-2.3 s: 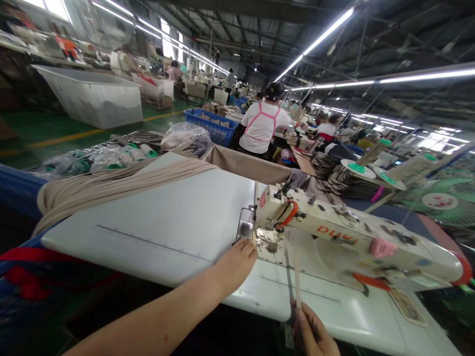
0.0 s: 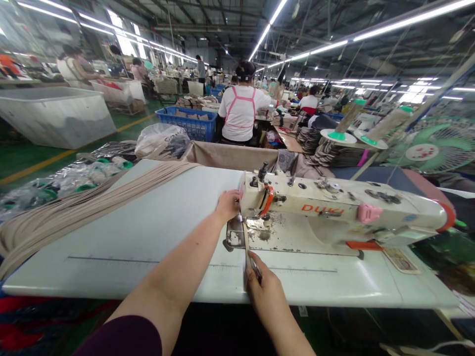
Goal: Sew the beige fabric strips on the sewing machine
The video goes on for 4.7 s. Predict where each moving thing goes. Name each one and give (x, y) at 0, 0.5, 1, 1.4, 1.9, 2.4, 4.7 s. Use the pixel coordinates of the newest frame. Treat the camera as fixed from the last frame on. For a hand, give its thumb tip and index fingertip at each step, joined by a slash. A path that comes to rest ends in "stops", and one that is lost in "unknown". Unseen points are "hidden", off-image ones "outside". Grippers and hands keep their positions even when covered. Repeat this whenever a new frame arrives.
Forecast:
beige fabric strip: (241, 185) (230, 188) (217, 193) (201, 198) (185, 206) (182, 207) hidden
beige fabric strip: (246, 247) (247, 246) (250, 243) (231, 233) (218, 226) (235, 203) (247, 237)
small metal thread snips: (255, 267) (255, 261) (258, 259) (232, 251) (213, 250) (227, 246) hidden
right hand: (250, 267)/(247, 250) (255, 264)/(251, 249) (256, 269)/(255, 261) (232, 255)/(227, 261) (213, 245)/(210, 254) (219, 250)/(224, 255) (249, 262)/(248, 242)

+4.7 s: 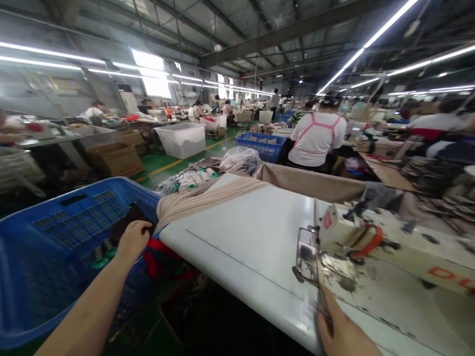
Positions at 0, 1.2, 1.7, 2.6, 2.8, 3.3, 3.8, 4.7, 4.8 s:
beige fabric strip: (321, 277) (320, 282) (318, 263) (316, 226) (317, 220) (315, 218) (302, 213) (294, 220) (294, 224)
left hand: (147, 230)/(151, 226) (325, 306)/(321, 274) (324, 305)/(324, 273) (317, 281)/(321, 264) (317, 280)/(321, 263) (309, 251)/(317, 251) (313, 250)/(315, 248) (313, 271)/(312, 272) (320, 280)/(316, 277)
right hand: (323, 309)/(322, 285) (369, 330)/(364, 315) (371, 331)/(364, 317) (374, 339)/(364, 318) (375, 340)/(364, 319) (375, 341)/(366, 320) (377, 341)/(367, 321) stops

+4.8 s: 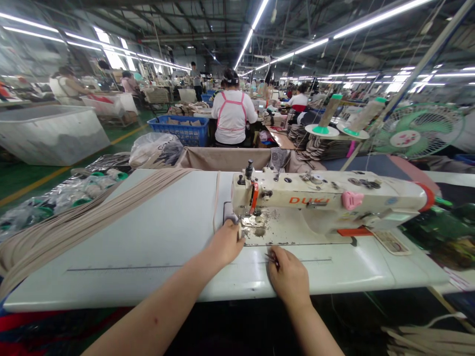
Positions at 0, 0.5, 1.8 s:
beige fabric strip: (216, 201) (206, 226) (197, 224)
left hand: (242, 238)/(240, 237) (240, 255)/(244, 243) (243, 261)/(244, 256)

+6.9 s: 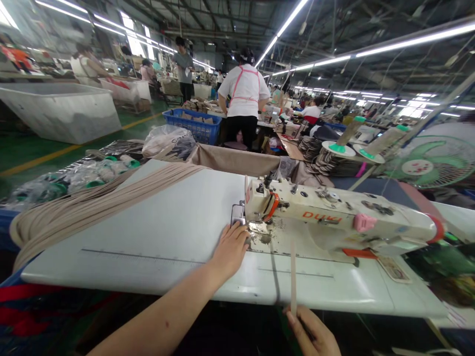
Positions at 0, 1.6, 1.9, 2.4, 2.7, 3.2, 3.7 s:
beige fabric strip: (246, 193) (245, 187) (240, 188) (220, 192) (212, 195) (197, 203) (183, 207)
beige fabric strip: (293, 282) (249, 246) (249, 245) (249, 240) (233, 234) (225, 225) (247, 229)
small metal thread snips: hidden (255, 267) (259, 263) (247, 255) (234, 249) (219, 239) (244, 253)
left hand: (244, 243)/(250, 235) (244, 209)/(249, 204) (241, 204)/(243, 203) (226, 211)/(223, 215) (216, 225)/(211, 225) (200, 243)/(198, 242) (165, 243)/(165, 245)
right hand: (287, 316)/(284, 317) (252, 267)/(249, 253) (255, 260)/(253, 248) (245, 257)/(241, 257) (235, 242)/(227, 251) (221, 233)/(214, 244) (249, 256)/(246, 240)

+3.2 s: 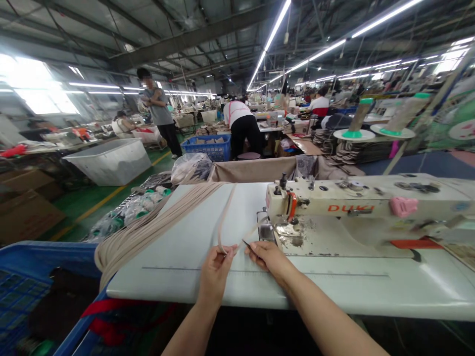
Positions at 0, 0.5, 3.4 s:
beige fabric strip: (223, 216) (212, 222) hidden
beige fabric strip: (252, 232) (275, 234) (281, 250)
small metal thread snips: (249, 246) (277, 259) hidden
left hand: (233, 252)/(230, 251) (203, 255)/(203, 258) (283, 267)/(283, 245)
right hand: (249, 240)/(246, 252) (282, 261)/(276, 246) unknown

